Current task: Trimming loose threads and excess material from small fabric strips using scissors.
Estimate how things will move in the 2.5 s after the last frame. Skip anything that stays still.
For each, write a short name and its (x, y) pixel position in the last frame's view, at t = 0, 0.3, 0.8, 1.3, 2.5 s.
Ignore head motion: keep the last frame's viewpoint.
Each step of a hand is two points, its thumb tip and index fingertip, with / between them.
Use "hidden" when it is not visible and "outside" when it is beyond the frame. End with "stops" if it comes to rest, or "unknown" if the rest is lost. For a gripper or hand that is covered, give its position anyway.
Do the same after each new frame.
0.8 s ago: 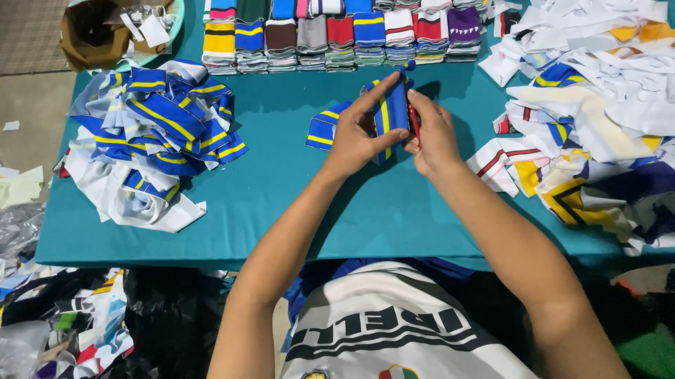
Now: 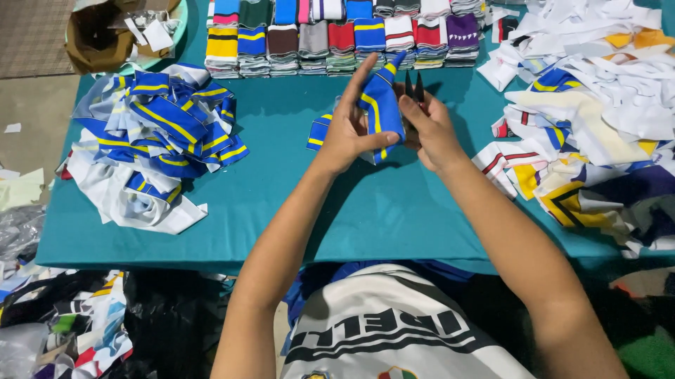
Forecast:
blue fabric strip with yellow stripes: (382, 108) (380, 123) (377, 112) (363, 113) (365, 111)
red-handled thread snips: (416, 95) (415, 100) (420, 97) (402, 128) (424, 91)
left hand: (398, 134)/(374, 57) (376, 99)/(373, 69) (356, 90)/(356, 57) (347, 86)/(331, 53) (372, 98)/(339, 60)
right hand: (403, 97)/(394, 87) (386, 115)/(391, 109) (393, 111)/(398, 97) (374, 148)/(367, 135) (393, 104)/(404, 101)

